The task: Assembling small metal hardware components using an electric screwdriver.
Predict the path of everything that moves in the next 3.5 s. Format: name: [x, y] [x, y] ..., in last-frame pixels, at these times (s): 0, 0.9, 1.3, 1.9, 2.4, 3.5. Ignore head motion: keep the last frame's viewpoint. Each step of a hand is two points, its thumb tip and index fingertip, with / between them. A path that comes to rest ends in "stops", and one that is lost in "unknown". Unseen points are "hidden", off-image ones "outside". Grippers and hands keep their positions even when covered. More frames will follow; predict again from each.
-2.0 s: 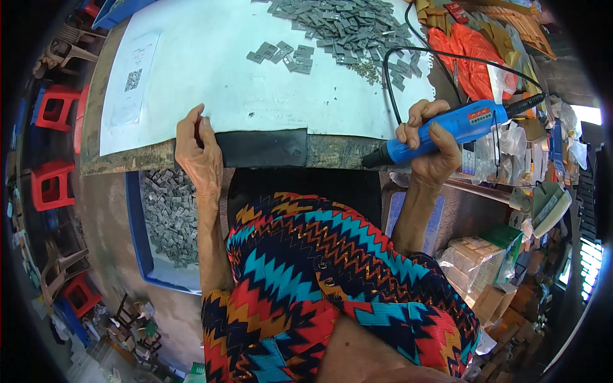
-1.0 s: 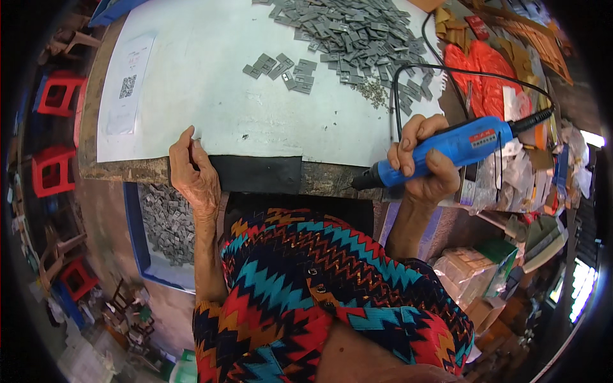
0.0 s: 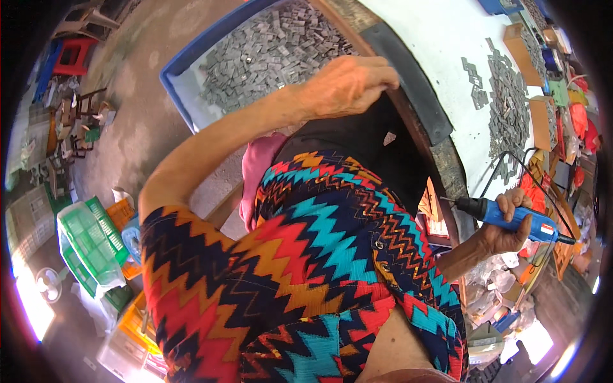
blue electric screwdriver: [512, 218] [511, 225] [500, 250] [511, 242] [510, 234] [506, 226]
left hand: [383, 86]/[391, 82] [239, 201]/[241, 197] [282, 176]/[284, 173] [275, 201]/[275, 198] [255, 215]/[255, 210] [262, 219]/[257, 214]
right hand: [527, 220]/[527, 201] [532, 228]/[532, 214] [516, 255]/[517, 240] [526, 239]/[524, 224] [529, 229]/[523, 222] [522, 213]/[515, 211]

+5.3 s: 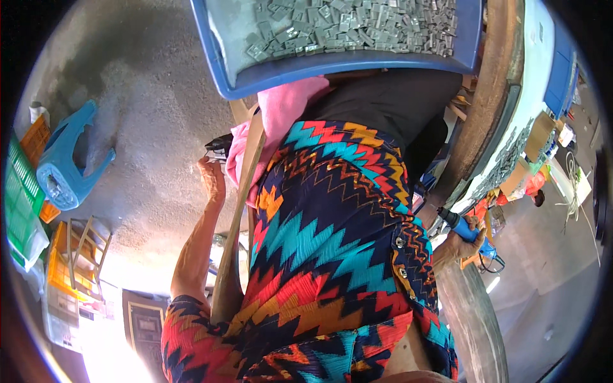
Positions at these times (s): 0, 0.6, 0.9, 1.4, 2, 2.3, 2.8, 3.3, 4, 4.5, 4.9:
blue electric screwdriver: [467, 233] [464, 229] [464, 229] [463, 226] [464, 226] [465, 226] [464, 226] [465, 225] [466, 232] [468, 241] [483, 257]
left hand: [215, 162]/[206, 157] [229, 163]/[231, 161] [231, 168]/[232, 169] [232, 162]/[233, 158] [244, 166]/[241, 159] [245, 164]/[242, 158] [243, 161]/[239, 157] [237, 159]/[236, 161] [156, 167]/[155, 172] [303, 88]/[273, 84] [520, 149]/[517, 143]
right hand: [483, 223]/[478, 219] [479, 209]/[474, 206] [481, 205]/[476, 202] [483, 197]/[478, 195] [490, 193]/[484, 191] [493, 191]/[488, 189] [495, 190]/[490, 187] [497, 189]/[492, 187] [474, 232]/[474, 222] [472, 243]/[473, 233] [484, 262]/[486, 249]

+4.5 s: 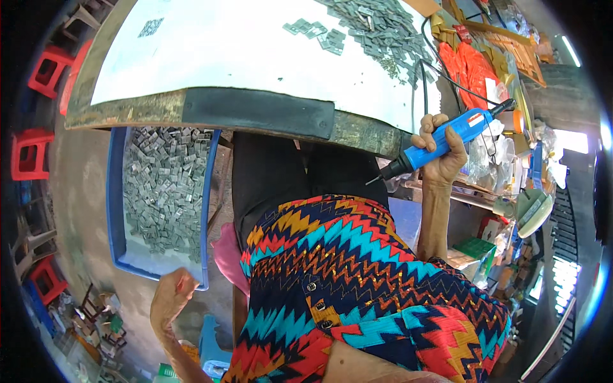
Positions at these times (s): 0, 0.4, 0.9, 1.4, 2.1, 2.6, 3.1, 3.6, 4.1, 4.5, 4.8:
blue electric screwdriver: [446, 139] [471, 135] [512, 94] [504, 95] [504, 90] [476, 50] [465, 44] [482, 44] [492, 32] [481, 28] [480, 35]
small gray metal plate: [291, 29] [291, 29] [291, 29] [291, 29] [298, 27] [308, 42] [310, 40] [316, 38] hidden hidden hidden
left hand: [193, 281]/[191, 287] [285, 51]/[281, 53] [262, 60]/[259, 57] [276, 28]/[274, 17] [290, 31]/[288, 26] [299, 47]/[298, 39] [301, 48]/[299, 40] [313, 52]/[319, 37] [338, 53]/[338, 27] [354, 55]/[343, 28] [359, 58]/[349, 41]
right hand: [452, 133]/[439, 123] [479, 137]/[463, 119] [525, 126]/[512, 86] [515, 119]/[499, 88] [497, 90]/[492, 67] [455, 37]/[456, 21] [439, 25]/[443, 22] [458, 26]/[466, 24] [472, 13]/[478, 9] [473, 16]/[472, 1] [472, 22]/[472, 7]

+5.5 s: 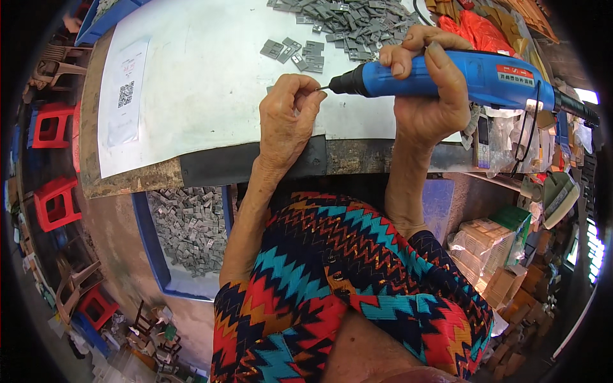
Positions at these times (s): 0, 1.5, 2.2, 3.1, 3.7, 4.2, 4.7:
blue electric screwdriver: [452, 78] [447, 81] [446, 84] [421, 65] [395, 57] [379, 54] [372, 53]
small gray metal plate: [270, 89] [270, 89] [270, 89] [282, 90] [298, 98] stops
left hand: [320, 96]/[315, 92] [324, 100]/[322, 94] [325, 101]/[322, 92] [282, 94]/[277, 83] [296, 99]/[293, 91] stops
right hand: [438, 59]/[438, 35] [434, 65]/[433, 38] [439, 64]/[437, 39] [397, 49]/[390, 19] [346, 34]/[365, 15] [328, 36]/[346, 15] [322, 38]/[340, 16]

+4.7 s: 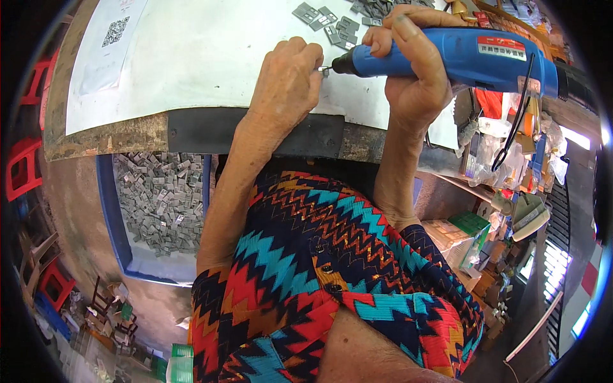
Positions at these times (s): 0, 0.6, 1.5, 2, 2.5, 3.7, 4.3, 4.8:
blue electric screwdriver: [448, 56] [446, 54] [444, 48] [460, 70] [497, 117] [488, 116] stops
small gray metal plate: [324, 72] [324, 72] [325, 73] [318, 74] [320, 67] [282, 44] stops
left hand: [317, 72]/[314, 65] [316, 72]/[314, 65] [317, 74]/[313, 66] [321, 77]/[315, 69] [313, 68]/[306, 63] [357, 84]/[355, 70] [353, 82]/[350, 76] [354, 83]/[353, 76]
right hand: [410, 22]/[426, 11] [395, 20]/[420, 7] [368, 39]/[408, 15] [386, 61]/[426, 45] [479, 94]/[490, 72] [479, 100]/[486, 78] [487, 104]/[493, 80] [490, 105]/[495, 80]

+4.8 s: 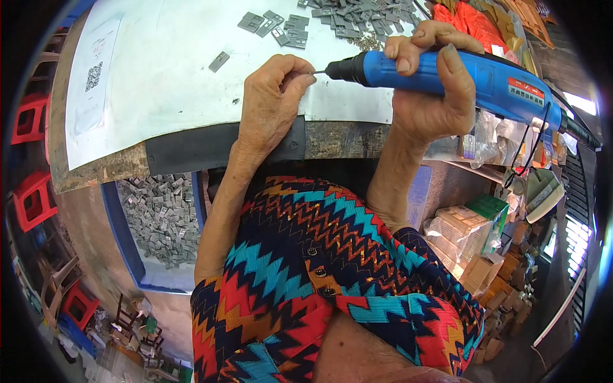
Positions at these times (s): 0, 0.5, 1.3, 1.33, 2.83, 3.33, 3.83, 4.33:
blue electric screwdriver: [456, 79] [456, 81] [457, 83] [456, 82] [465, 96] [470, 100] [470, 105] [469, 106]
small gray metal plate: [281, 35] [281, 35] [281, 35] [281, 35] [273, 42] [276, 43] [271, 44] [266, 46]
left hand: [310, 79]/[310, 72] [310, 79]/[313, 77] [310, 84]/[314, 75] [310, 85]/[314, 75] [260, 40]/[277, 33] [271, 49]/[276, 34] [257, 62]/[272, 51] [265, 55]/[259, 45]
right hand: [454, 65]/[451, 32] [453, 66]/[450, 35] [449, 67]/[450, 33] [448, 67]/[451, 32] [442, 75]/[452, 58] [448, 82]/[460, 63] [453, 86]/[464, 68] [454, 90]/[464, 70]

